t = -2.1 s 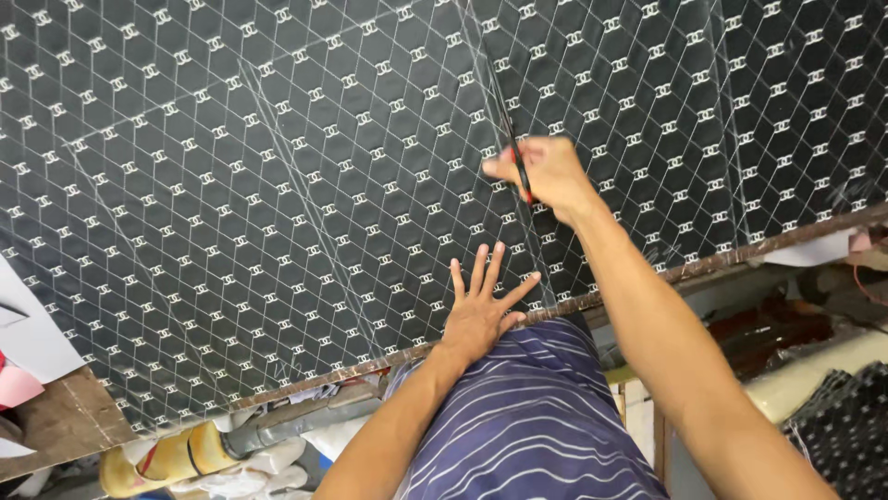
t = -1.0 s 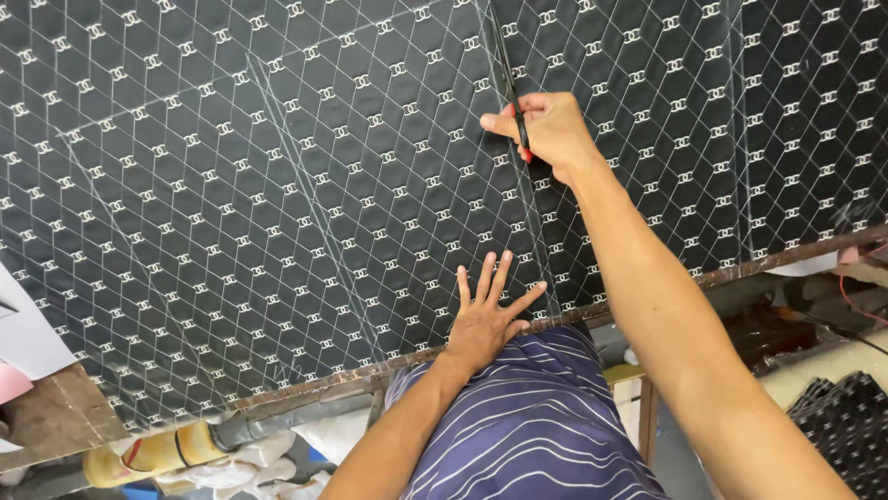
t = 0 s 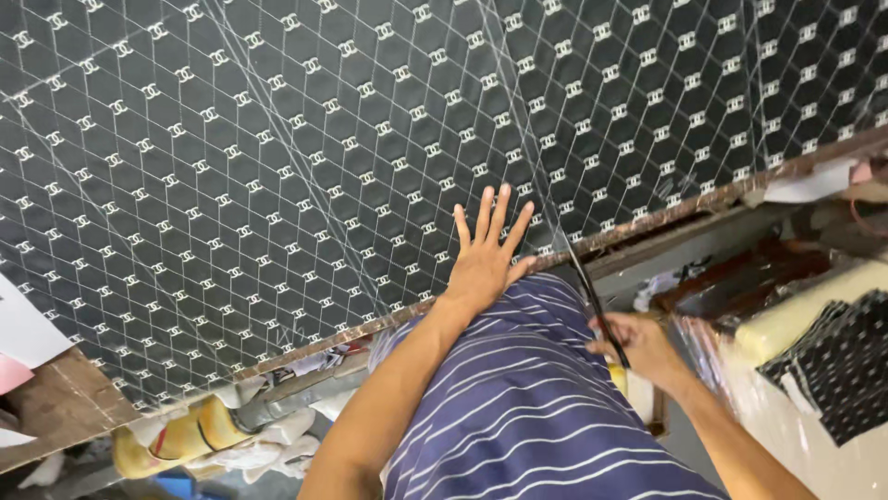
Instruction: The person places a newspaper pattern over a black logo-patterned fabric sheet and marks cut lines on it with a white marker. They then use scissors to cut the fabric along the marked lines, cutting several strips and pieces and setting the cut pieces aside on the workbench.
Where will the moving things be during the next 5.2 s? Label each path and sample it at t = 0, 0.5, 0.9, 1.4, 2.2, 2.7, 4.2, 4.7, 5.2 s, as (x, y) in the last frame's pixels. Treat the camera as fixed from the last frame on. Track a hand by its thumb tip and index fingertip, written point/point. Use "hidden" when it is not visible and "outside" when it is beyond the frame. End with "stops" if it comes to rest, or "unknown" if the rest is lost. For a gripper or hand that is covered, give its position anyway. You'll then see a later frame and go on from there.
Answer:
black scissors with red-trimmed handles: (594, 303) (575, 305) (576, 306) (575, 306) (565, 277) (559, 257) (541, 200) (535, 172) (528, 145)
left hand: (534, 260)/(529, 205) (534, 259)/(529, 203) (535, 262)/(530, 203) (535, 262)/(530, 203) (535, 263)/(525, 200) (535, 263)/(524, 200) (536, 262)/(524, 198) (535, 263)/(510, 199) (536, 263)/(510, 198)
right hand: (588, 349)/(590, 327) (562, 347)/(565, 326) (558, 345)/(564, 326) (556, 341)/(564, 325) (544, 311)/(558, 300) (540, 295)/(551, 283) (519, 224)/(527, 209) (511, 199)/(519, 188) (502, 175)/(512, 169)

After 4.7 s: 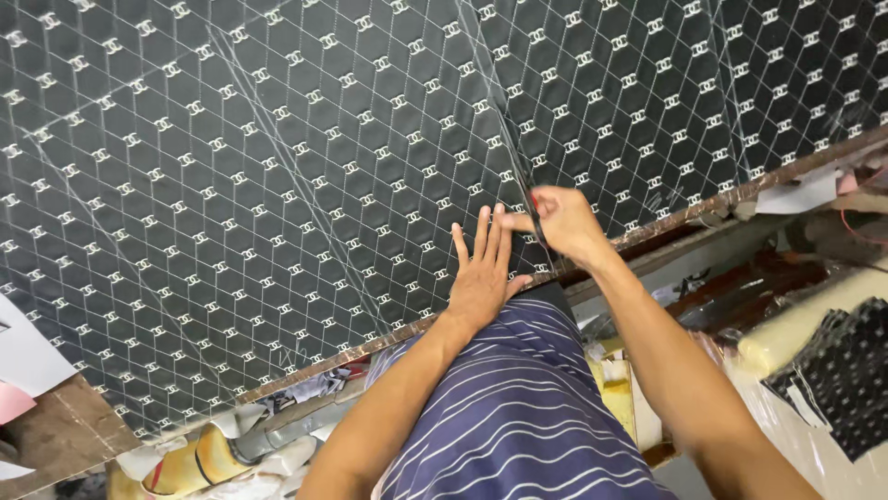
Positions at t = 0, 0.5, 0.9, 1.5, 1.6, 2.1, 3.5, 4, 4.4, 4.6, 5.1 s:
black scissors with red-trimmed handles: (527, 193) (520, 168) (515, 154) (506, 130) (503, 122) (497, 100) (479, 53) (485, 56) (471, 347) (464, 399) (439, 388)
left hand: (531, 280)/(505, 219) (532, 280)/(504, 218) (533, 281)/(506, 219) (534, 283)/(509, 222) (534, 282)/(509, 221) (536, 282)/(510, 220) (535, 282)/(509, 220) (524, 276)/(505, 218) (377, 325)/(348, 268) (375, 334)/(359, 280) (375, 335)/(361, 281)
right hand: (505, 218)/(513, 208) (495, 197)/(505, 191) (491, 183)/(501, 176) (480, 154)/(492, 149) (476, 146)/(491, 143) (469, 123)/(485, 120) (447, 75)/(467, 75) (456, 88)/(482, 92) (472, 384)/(484, 373) (458, 442)/(462, 423) (421, 422)/(429, 399)

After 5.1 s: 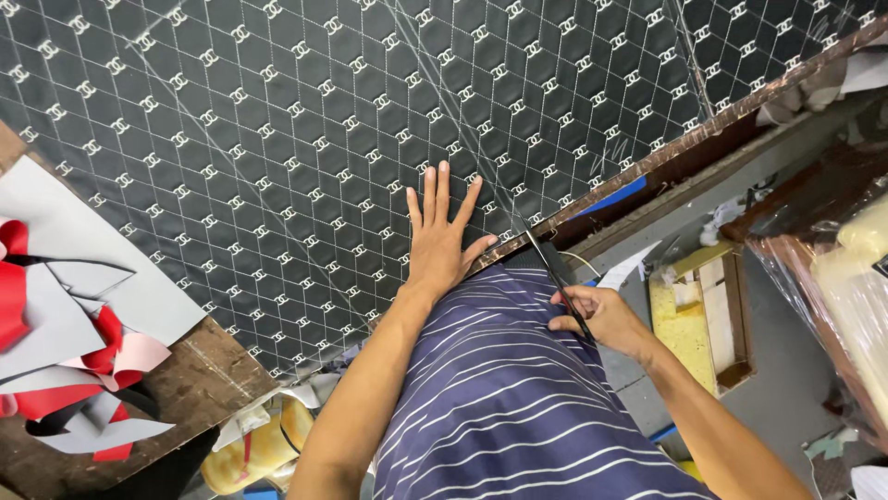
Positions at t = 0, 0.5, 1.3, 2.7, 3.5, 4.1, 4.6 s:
black scissors with red-trimmed handles: (562, 292) (558, 288) (536, 250) (501, 187) (481, 150) (456, 102) (434, 62)
right hand: (551, 327)/(551, 307) (546, 323)/(550, 306) (524, 287)/(532, 273) (486, 218)/(493, 203) (463, 180)/(468, 168) (435, 131)/(448, 128) (415, 96)/(430, 91)

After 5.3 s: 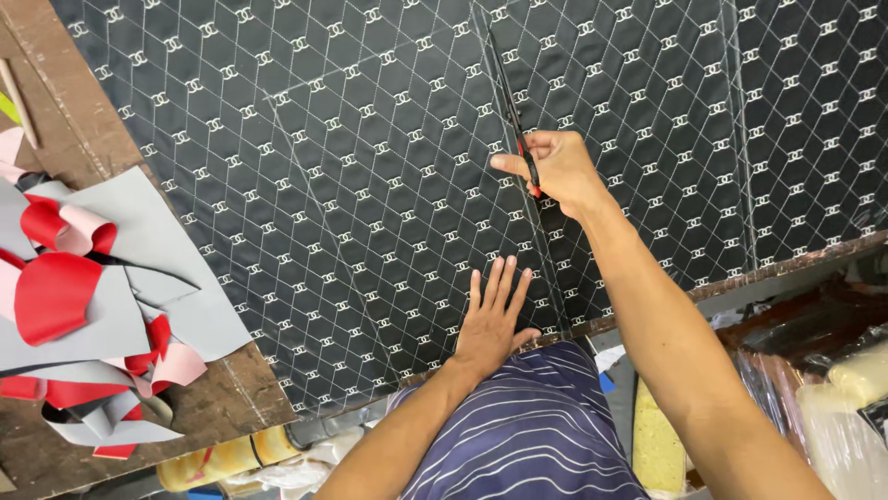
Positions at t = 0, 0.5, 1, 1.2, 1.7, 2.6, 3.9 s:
black scissors with red-trimmed handles: (519, 136) (518, 124) (519, 132) (543, 207) (582, 377) stops
left hand: (542, 334)/(527, 270) (541, 334)/(526, 269) (539, 329)/(523, 263) (539, 327)/(525, 262) (539, 329)/(549, 280) stops
right hand: (494, 164)/(506, 159) (491, 149)/(505, 148) (494, 160)/(506, 162) (527, 240)/(536, 238) (574, 424)/(570, 399) (562, 422)/(561, 396) (561, 419)/(566, 399)

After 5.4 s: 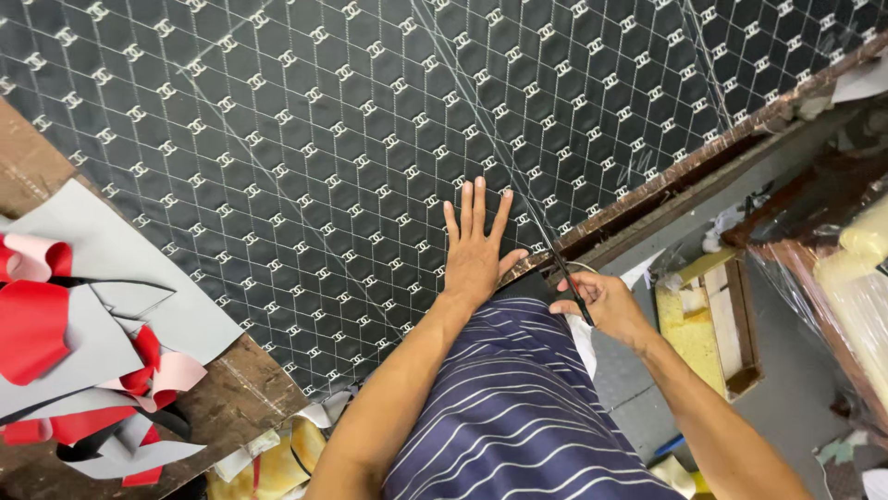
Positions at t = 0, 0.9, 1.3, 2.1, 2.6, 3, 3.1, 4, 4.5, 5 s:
black scissors with red-trimmed handles: (565, 271) (551, 243) (543, 228) (525, 204) (516, 181) (512, 170) (503, 157) (484, 121) (474, 100) (461, 76)
left hand: (527, 253)/(508, 191) (528, 252)/(507, 190) (527, 253)/(508, 190) (528, 255)/(493, 190) (528, 254)/(494, 192) (528, 255)/(493, 193) (528, 255)/(493, 194) (530, 257)/(537, 207) stops
right hand: (550, 308)/(560, 294) (537, 279)/(546, 266) (528, 264)/(531, 251) (511, 235)/(525, 225) (500, 212)/(515, 205) (494, 201)/(510, 194) (486, 191)/(504, 184) (463, 154)/(481, 148) (452, 133)/(470, 125) (439, 109)/(457, 103)

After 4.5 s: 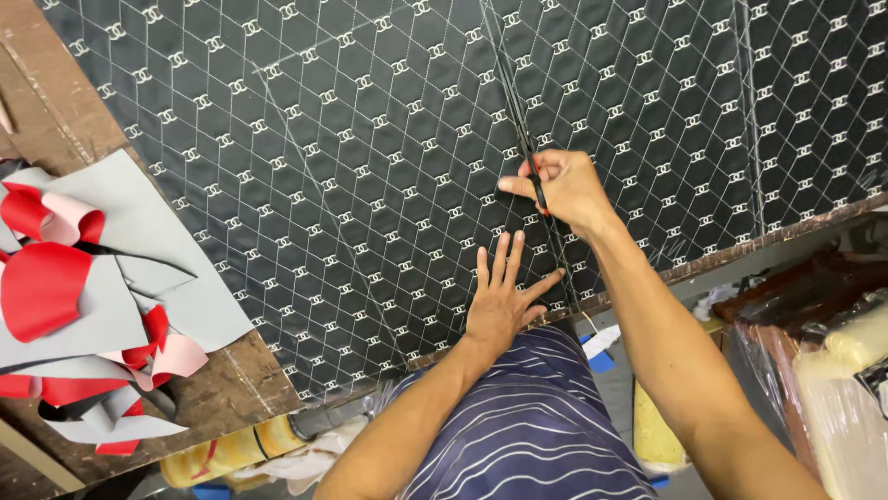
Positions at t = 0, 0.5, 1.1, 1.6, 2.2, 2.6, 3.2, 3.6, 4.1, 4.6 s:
black scissors with red-trimmed handles: (530, 158) (525, 135) (516, 110) (513, 101) (502, 291) (486, 416) (449, 410) (443, 410) (434, 396) (427, 384)
left hand: (546, 311)/(566, 268) (548, 311)/(566, 267) (548, 311)/(565, 267) (547, 311)/(564, 266) (433, 350)/(422, 295) (400, 381)/(389, 320) (396, 373)/(387, 323) unknown
right hand: (502, 184)/(520, 179) (496, 161)/(514, 157) (488, 135)/(508, 129) (481, 119)/(500, 118) (496, 341)/(507, 321) (486, 462)/(488, 440) (436, 455)/(443, 429) (427, 452)/(438, 432) (416, 439)/(431, 421) (408, 423)/(422, 405)

